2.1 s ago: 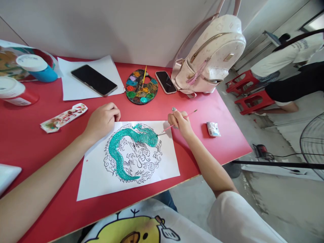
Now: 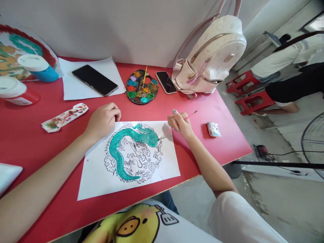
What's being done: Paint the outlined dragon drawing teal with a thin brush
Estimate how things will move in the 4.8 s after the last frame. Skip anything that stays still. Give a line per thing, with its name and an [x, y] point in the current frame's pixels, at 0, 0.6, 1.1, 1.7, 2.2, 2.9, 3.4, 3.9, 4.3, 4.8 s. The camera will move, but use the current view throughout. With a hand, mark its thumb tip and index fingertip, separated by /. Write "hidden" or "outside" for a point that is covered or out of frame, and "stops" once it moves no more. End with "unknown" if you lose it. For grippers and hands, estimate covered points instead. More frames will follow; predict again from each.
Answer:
thin pink paintbrush: [177, 126] [177, 126] [178, 124] [168, 107] [161, 113] [160, 111] [169, 120] [170, 121] [170, 122] [167, 124]
right hand: [179, 107]/[179, 130] [175, 108]/[176, 131] [176, 110]/[178, 130] [169, 109]/[164, 111] [162, 115]/[154, 115] [162, 114]/[154, 111] [177, 106]/[170, 123] [173, 111]/[167, 127] [174, 112]/[167, 128] [171, 115]/[165, 131]

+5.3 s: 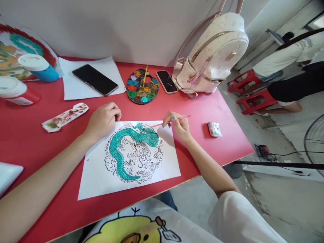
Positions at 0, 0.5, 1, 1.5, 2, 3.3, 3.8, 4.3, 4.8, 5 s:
thin pink paintbrush: [168, 122] [163, 124] [172, 122] [172, 122] [174, 121] [175, 122] [173, 125] [172, 127] [172, 121] [171, 120]
left hand: [112, 116]/[115, 122] [112, 116]/[115, 122] [112, 117]/[115, 122] [112, 116]/[115, 122] [112, 116]/[116, 122] [113, 116]/[115, 122] [112, 117]/[115, 122] [113, 116]/[116, 122] [120, 120]/[120, 121] [128, 123]/[126, 127]
right hand: [170, 116]/[163, 130] [167, 118]/[160, 130] [175, 113]/[167, 129] [176, 112]/[169, 128] [178, 109]/[170, 127] [178, 108]/[170, 127] [175, 111]/[170, 130] [179, 107]/[173, 129] [180, 100]/[178, 119] [179, 101]/[177, 117]

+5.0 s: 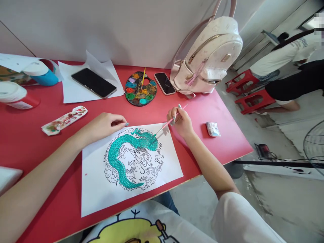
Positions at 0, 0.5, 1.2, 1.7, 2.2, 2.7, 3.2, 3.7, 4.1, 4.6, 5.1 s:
thin pink paintbrush: [170, 121] [168, 111] [165, 110] [164, 111] [161, 110] stops
left hand: [127, 125]/[125, 128] [132, 130]/[127, 133] [139, 137]/[129, 132] [134, 131]/[129, 133] [134, 131]/[128, 132] [135, 130]/[128, 132] [134, 129]/[128, 132] [134, 129]/[128, 132] [134, 128]/[129, 132] [133, 127]/[129, 131] [133, 126]/[129, 131]
right hand: [177, 102]/[176, 118] [176, 103]/[172, 112] [171, 105]/[167, 111] [171, 105]/[167, 112] [165, 112]/[156, 115] [162, 116]/[151, 115] stops

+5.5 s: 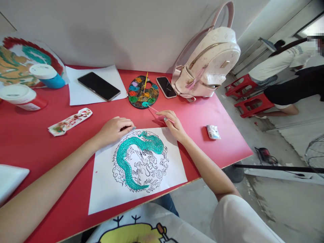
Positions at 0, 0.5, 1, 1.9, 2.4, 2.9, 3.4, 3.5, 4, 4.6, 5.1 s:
thin pink paintbrush: [162, 114] [163, 112] [167, 111] [172, 125] [170, 128] [171, 129] [172, 126] [172, 126] [174, 126] [175, 126] [173, 128]
right hand: [165, 118]/[154, 116] [166, 117]/[156, 114] [171, 112]/[163, 111] [173, 112]/[171, 127] [171, 114]/[169, 130] [172, 110]/[169, 130] [171, 114]/[169, 131] [171, 115]/[169, 132] [171, 115]/[169, 132] [172, 115]/[170, 132] [170, 118]/[170, 134]

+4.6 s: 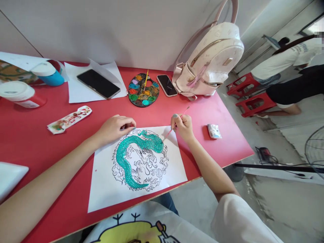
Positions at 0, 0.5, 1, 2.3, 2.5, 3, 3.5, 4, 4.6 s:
thin pink paintbrush: [175, 125] [173, 127] [173, 127] [168, 129] stops
right hand: [172, 114]/[170, 131] [170, 116]/[170, 133] [171, 117]/[171, 133] [167, 117]/[163, 134] [168, 118]/[164, 134] [166, 120]/[167, 134] [170, 124]/[173, 134] [168, 125]/[169, 132] [165, 123]/[167, 130]

